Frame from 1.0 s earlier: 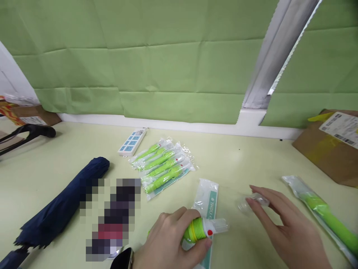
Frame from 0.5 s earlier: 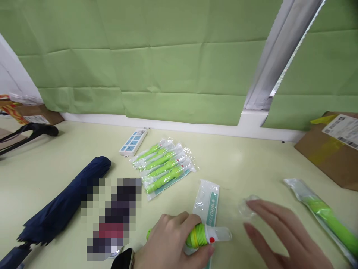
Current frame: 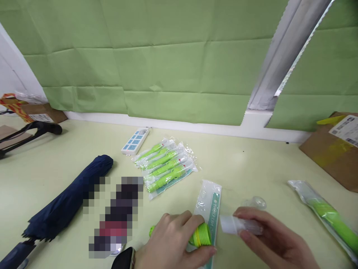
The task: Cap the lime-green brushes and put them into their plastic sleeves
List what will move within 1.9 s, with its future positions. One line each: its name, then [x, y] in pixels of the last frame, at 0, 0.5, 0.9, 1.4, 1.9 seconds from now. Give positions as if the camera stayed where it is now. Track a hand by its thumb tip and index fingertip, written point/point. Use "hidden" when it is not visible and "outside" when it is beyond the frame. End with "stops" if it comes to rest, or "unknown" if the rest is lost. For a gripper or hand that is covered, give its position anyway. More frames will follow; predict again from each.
lime-green brush handle with yellow ring: [191, 235] [195, 234] [201, 233] [213, 249] [212, 247]
white brush head with red dot: [237, 226] [235, 215] stops
left hand: [210, 255]/[204, 230] [208, 254]/[209, 223] [188, 238]/[208, 218] [218, 261]/[211, 244] [213, 254]/[210, 246]
right hand: [239, 230]/[239, 218] [235, 219]/[232, 209] [237, 218]/[236, 201] outside/[217, 231] [221, 260]/[217, 238]

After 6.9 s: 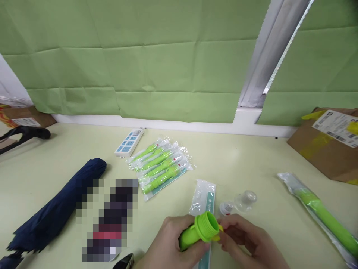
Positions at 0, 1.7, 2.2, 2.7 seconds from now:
lime-green brush handle with yellow ring: [198, 230] [212, 246] [212, 252] [207, 256]
left hand: [206, 242]/[210, 236] [206, 255]/[228, 231] unknown
right hand: [217, 228]/[218, 231] [223, 229]/[211, 228] [219, 235]/[218, 248] [217, 257]/[220, 268]

